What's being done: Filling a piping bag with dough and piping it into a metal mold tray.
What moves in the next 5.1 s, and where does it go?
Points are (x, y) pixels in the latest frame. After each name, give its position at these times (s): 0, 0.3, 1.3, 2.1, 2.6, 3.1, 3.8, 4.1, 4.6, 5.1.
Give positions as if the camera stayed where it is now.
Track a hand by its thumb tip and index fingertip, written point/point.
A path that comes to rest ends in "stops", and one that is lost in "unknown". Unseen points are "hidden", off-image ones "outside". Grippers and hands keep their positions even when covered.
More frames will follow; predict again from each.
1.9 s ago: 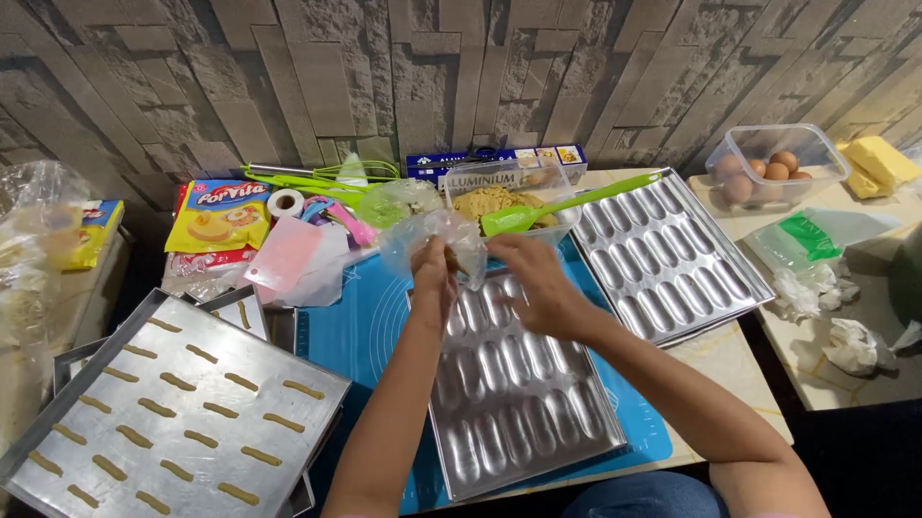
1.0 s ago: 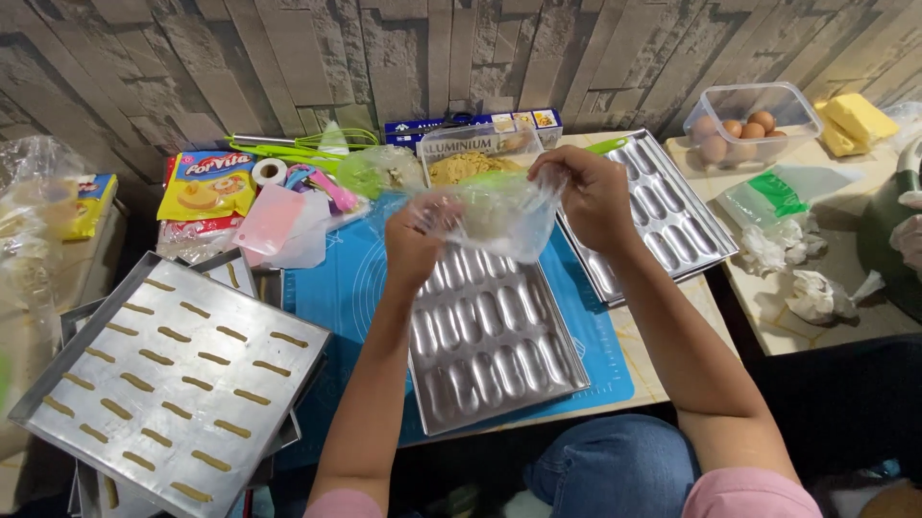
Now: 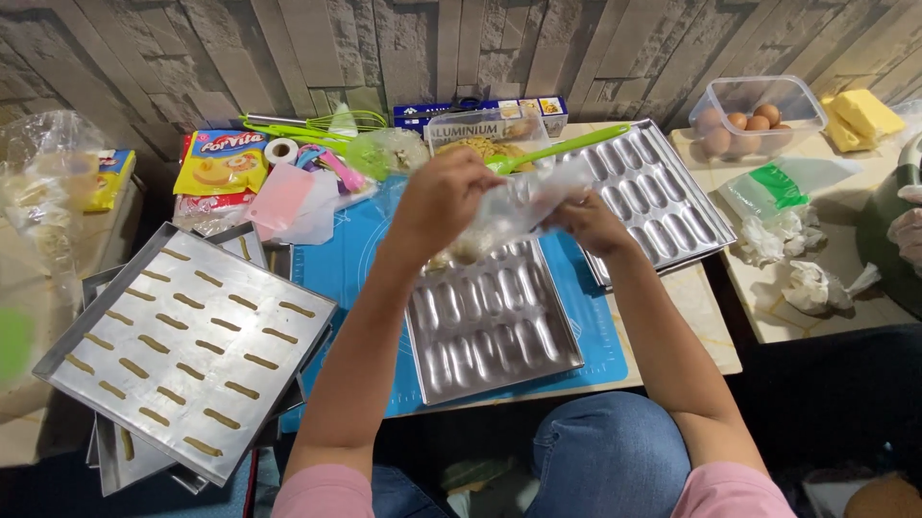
clear plastic piping bag with dough: (507, 213) (490, 227) (486, 205) (496, 217) (507, 238) (485, 224) (507, 221) (512, 212) (496, 242) (515, 233)
left hand: (495, 179)/(493, 187) (461, 246)/(436, 191) (513, 204)/(519, 236) (501, 232)/(512, 233) (508, 244)/(509, 246) (506, 240)/(509, 236) (513, 223)/(515, 261) (510, 230)/(511, 260) (493, 231)/(485, 245) (516, 232)/(534, 242)
right hand: (544, 203)/(536, 205) (536, 191)/(530, 209) (464, 242)/(463, 250) (486, 194)/(493, 205) (511, 183)/(509, 190) (476, 213)/(486, 218) (503, 173)/(504, 173) (525, 165)/(525, 150) (516, 248)/(520, 249) (526, 235)/(535, 245)

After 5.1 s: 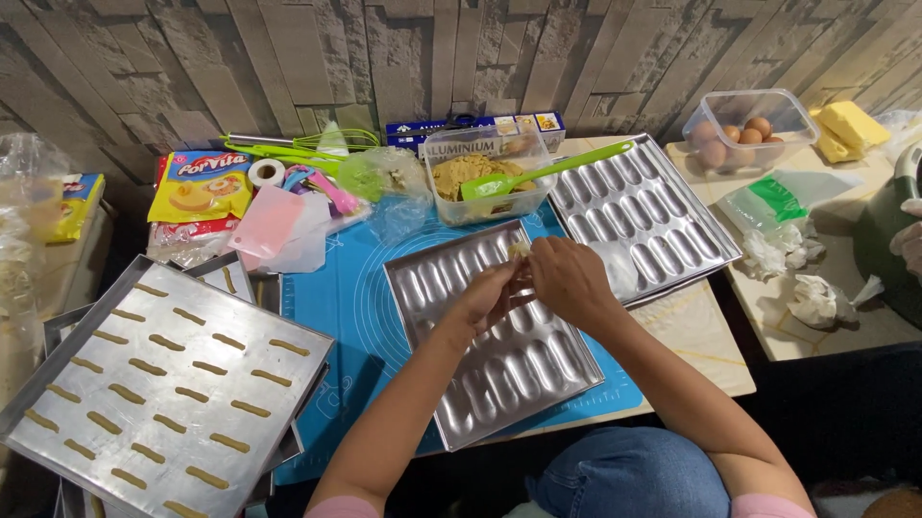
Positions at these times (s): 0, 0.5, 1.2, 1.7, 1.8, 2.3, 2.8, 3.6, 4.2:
clear plastic piping bag with dough: (520, 255) (492, 262) (456, 264) (444, 246) (451, 238) (476, 260) (455, 264) (499, 250) (535, 246)
left hand: (521, 253)/(540, 263) (500, 264)/(504, 258) (459, 245)/(459, 233) (445, 235)/(452, 225) (446, 224)/(458, 221) (483, 248)/(481, 254) (456, 252)/(456, 246) (515, 270)/(504, 276) (518, 251)/(523, 276)
right hand: (532, 257)/(542, 267) (506, 297)/(512, 303) (472, 312)/(491, 324) (475, 324)/(490, 338) (497, 315)/(506, 324) (490, 312)/(504, 332) (471, 330)/(485, 353) (539, 242)/(501, 233) (533, 257)/(528, 233)

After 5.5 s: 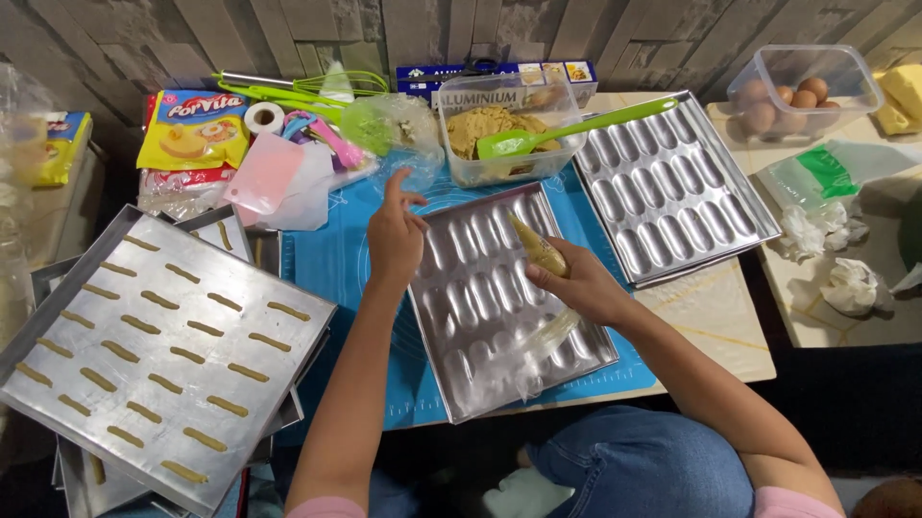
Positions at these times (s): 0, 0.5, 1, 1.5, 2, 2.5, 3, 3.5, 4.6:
clear plastic piping bag with dough: (545, 266) (509, 286) (473, 285) (460, 278) (454, 275) (454, 276) (454, 279) (456, 281) (464, 294)
left hand: (405, 212)/(409, 172) (422, 220)/(423, 223) (407, 199)/(416, 210) (392, 194)/(411, 212) (387, 195)/(413, 212) stops
right hand: (522, 268)/(533, 269) (493, 296)/(502, 277) (463, 294)/(469, 273) (451, 289)/(477, 279) (445, 287)/(477, 282) (448, 290)/(479, 286) (448, 293)/(479, 292) (453, 299)/(482, 295) (467, 310)/(489, 308)

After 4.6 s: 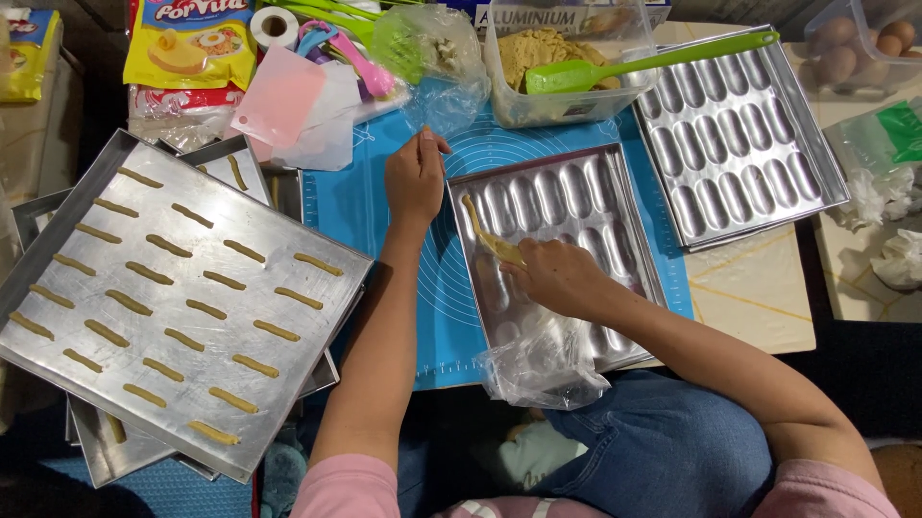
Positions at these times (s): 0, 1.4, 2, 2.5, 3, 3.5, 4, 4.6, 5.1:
clear plastic piping bag with dough: (504, 252) (523, 233) (515, 226) (514, 226) (514, 228) (515, 231) (518, 236) (527, 242) (534, 248)
left hand: (420, 132)/(448, 153) (462, 156)/(459, 173) (472, 167)/(468, 182) stops
right hand: (508, 270)/(529, 268) (519, 251)/(536, 241) (511, 242)/(535, 237) (509, 242)/(535, 236) (511, 250)/(539, 243) (521, 251)/(543, 246) (527, 255)/(548, 250) (532, 262)/(554, 257) (536, 266)/(560, 261)

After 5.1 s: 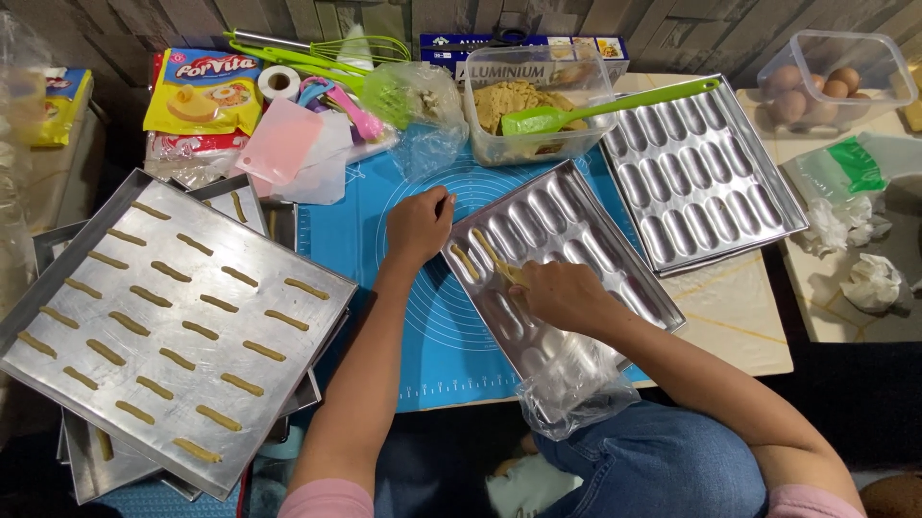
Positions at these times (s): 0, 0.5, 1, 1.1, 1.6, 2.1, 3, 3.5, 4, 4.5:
clear plastic piping bag with dough: (513, 275) (532, 241) (514, 242) (515, 242) (515, 245) (518, 249) (525, 260) (531, 265) (535, 268) (590, 229)
left hand: (452, 198)/(448, 218) (453, 198)/(448, 218) (453, 198)/(448, 219) (451, 198)/(447, 221) (452, 197)/(446, 222) (452, 198)/(446, 222) (451, 197)/(445, 220) (451, 197)/(445, 222) (450, 197)/(445, 221) (463, 207)/(467, 207)
right hand: (515, 291)/(538, 287) (532, 252)/(546, 252) (522, 256)/(537, 255) (523, 255)/(537, 255) (521, 257)/(538, 263) (529, 264)/(542, 263) (541, 275)/(552, 275) (545, 276)/(554, 275) (551, 280)/(559, 280) (584, 245)/(586, 248)

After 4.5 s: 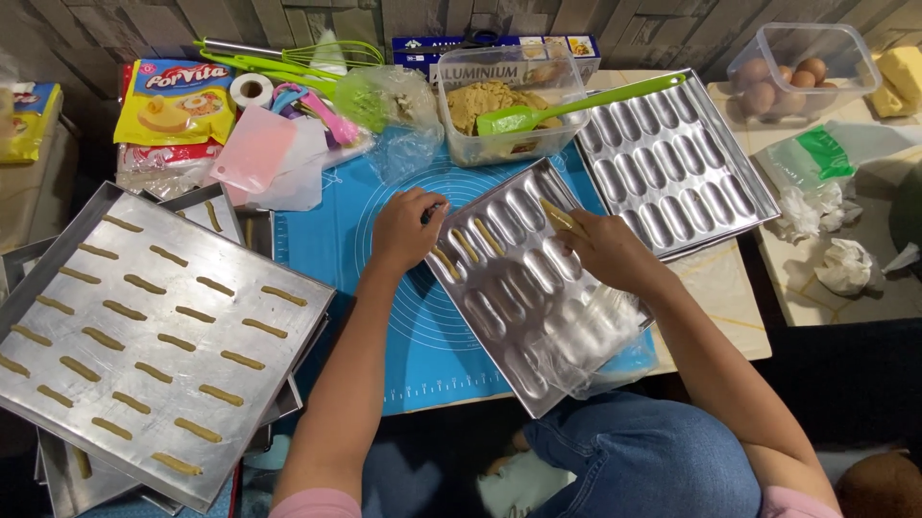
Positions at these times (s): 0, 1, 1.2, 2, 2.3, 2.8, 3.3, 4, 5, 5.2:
clear plastic piping bag with dough: (568, 224) (512, 228) (511, 228) (515, 234) (518, 239) (522, 245) (527, 251) (535, 256) (549, 246) (544, 241)
metal mold tray with oval cavities: (539, 281) (539, 287) (539, 287) (539, 287) (539, 287) (539, 287) (539, 287) (539, 287) (517, 321) (514, 320)
left hand: (442, 208)/(446, 208) (452, 212)/(463, 210) (452, 211)/(462, 210) (452, 211)/(458, 212) (451, 212)/(459, 212) (452, 211)/(459, 212) (451, 210)/(459, 211) (452, 212)/(459, 211) (435, 223)/(438, 235) (416, 200)/(421, 199)
right hand: (563, 240)/(565, 243) (519, 237)/(534, 244) (519, 237)/(534, 242) (525, 242)/(540, 249) (529, 246)/(543, 253) (538, 255)/(546, 258) (548, 263)/(552, 264) (554, 262)/(561, 271) (550, 256)/(554, 252) (543, 252)/(551, 246)

